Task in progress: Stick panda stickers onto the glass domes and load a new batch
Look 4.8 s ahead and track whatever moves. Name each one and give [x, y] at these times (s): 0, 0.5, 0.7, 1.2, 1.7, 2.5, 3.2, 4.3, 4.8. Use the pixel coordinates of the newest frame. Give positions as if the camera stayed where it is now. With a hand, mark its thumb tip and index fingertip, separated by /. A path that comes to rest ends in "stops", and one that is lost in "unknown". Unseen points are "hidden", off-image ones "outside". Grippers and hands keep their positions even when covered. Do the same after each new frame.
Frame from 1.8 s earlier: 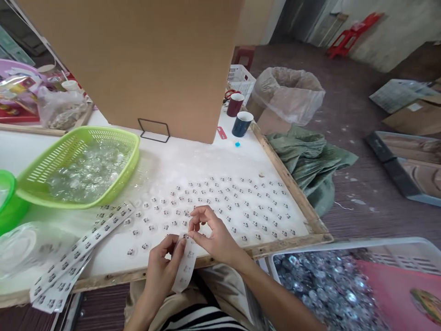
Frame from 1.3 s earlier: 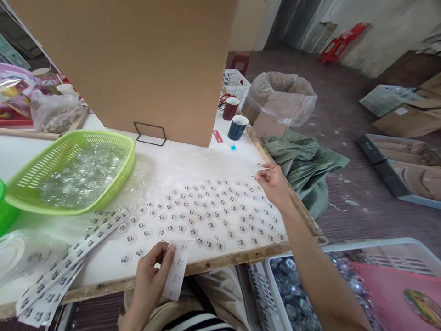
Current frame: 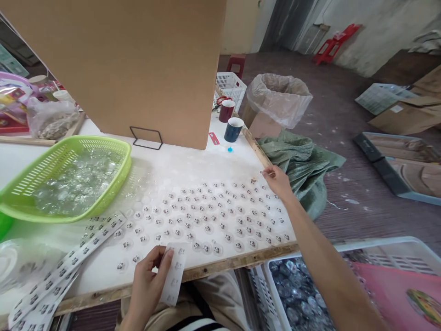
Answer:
panda sticker strip: [174, 275] [174, 275] [175, 274] [170, 280] [168, 287] [175, 299] [183, 299] [186, 296] [185, 293]
left hand: [174, 251]/[172, 265] [175, 250]/[172, 265] [175, 251]/[172, 264] [170, 248]/[168, 262] [167, 249]/[169, 241] [167, 252]/[170, 253] [174, 248]/[174, 262] [186, 260]/[186, 271] [185, 257]/[185, 269]
right hand: [262, 174]/[263, 174] [262, 180]/[262, 180] [261, 181]/[262, 181] [243, 187]/[242, 188] [168, 244]/[173, 246] [178, 246]/[181, 250] [179, 243]/[180, 226] [257, 175]/[264, 164] unknown

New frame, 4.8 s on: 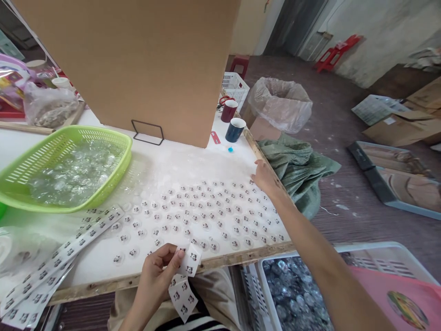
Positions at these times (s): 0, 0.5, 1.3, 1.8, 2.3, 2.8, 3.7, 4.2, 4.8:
panda sticker strip: [183, 286] [182, 285] [178, 286] [177, 289] [175, 293] [174, 291] [182, 288] stops
left hand: [184, 251]/[184, 263] [184, 251]/[184, 262] [180, 248]/[179, 260] [175, 249]/[176, 253] [174, 248]/[170, 264] [175, 248]/[170, 265] stops

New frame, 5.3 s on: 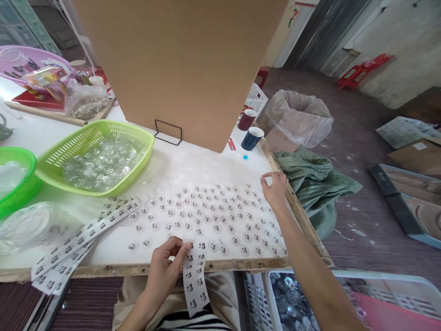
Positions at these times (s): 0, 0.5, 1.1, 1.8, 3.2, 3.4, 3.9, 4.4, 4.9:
panda sticker strip: [196, 279] [196, 279] [197, 276] [187, 261] [189, 260] [188, 265] stops
right hand: [262, 179]/[263, 177] [257, 185]/[257, 186] [224, 212]/[223, 209] [200, 238]/[200, 239] [191, 231]/[196, 214] [219, 196]/[228, 183] [235, 181]/[243, 174] [234, 184]/[239, 175] [240, 179]/[243, 174]

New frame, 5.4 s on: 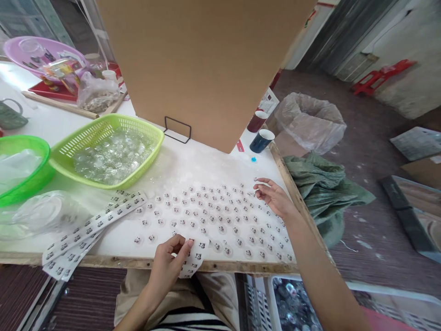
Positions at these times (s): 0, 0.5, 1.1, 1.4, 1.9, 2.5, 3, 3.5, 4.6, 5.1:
panda sticker strip: [195, 257] [197, 261] [196, 259] [193, 259] [195, 273] [198, 278] [206, 271] stops
left hand: [192, 240]/[183, 256] [194, 242]/[185, 258] [192, 242]/[184, 257] [190, 239]/[183, 257] [194, 240]/[193, 236] [194, 240]/[191, 250] [201, 245]/[197, 253] stops
right hand: [260, 186]/[258, 181] [250, 182]/[252, 184] [250, 183]/[252, 181] [233, 199]/[232, 202] [202, 243]/[210, 255] [209, 232]/[209, 231] [224, 211]/[230, 200] [269, 184]/[277, 176] [272, 180]/[272, 182] [271, 181]/[273, 181]

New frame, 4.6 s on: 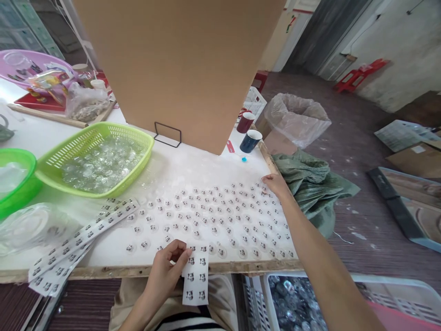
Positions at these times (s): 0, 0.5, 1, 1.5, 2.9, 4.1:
right hand: [263, 179]/[263, 181] [262, 180]/[264, 180] [205, 237]/[205, 235] [199, 245]/[201, 246] [266, 177]/[276, 168] [260, 175]/[263, 172]

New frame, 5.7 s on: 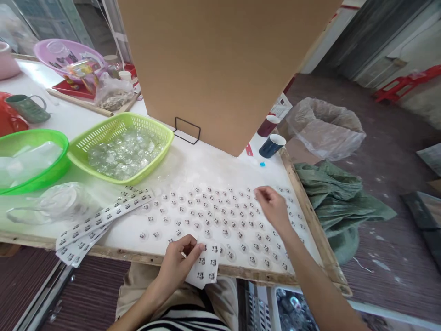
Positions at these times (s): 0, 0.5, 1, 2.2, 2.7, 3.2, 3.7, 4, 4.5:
panda sticker strip: [207, 264] [198, 261] [197, 265] [201, 268] [204, 267] [201, 267] [203, 266] [203, 265] [202, 258]
right hand: [253, 194]/[253, 196] [205, 241]/[209, 246] [214, 231]/[214, 233] [269, 178]/[282, 173] [272, 182]/[280, 175] [280, 177]/[282, 175] [277, 180]/[277, 182] [275, 180]/[278, 179] [207, 247]/[210, 241]

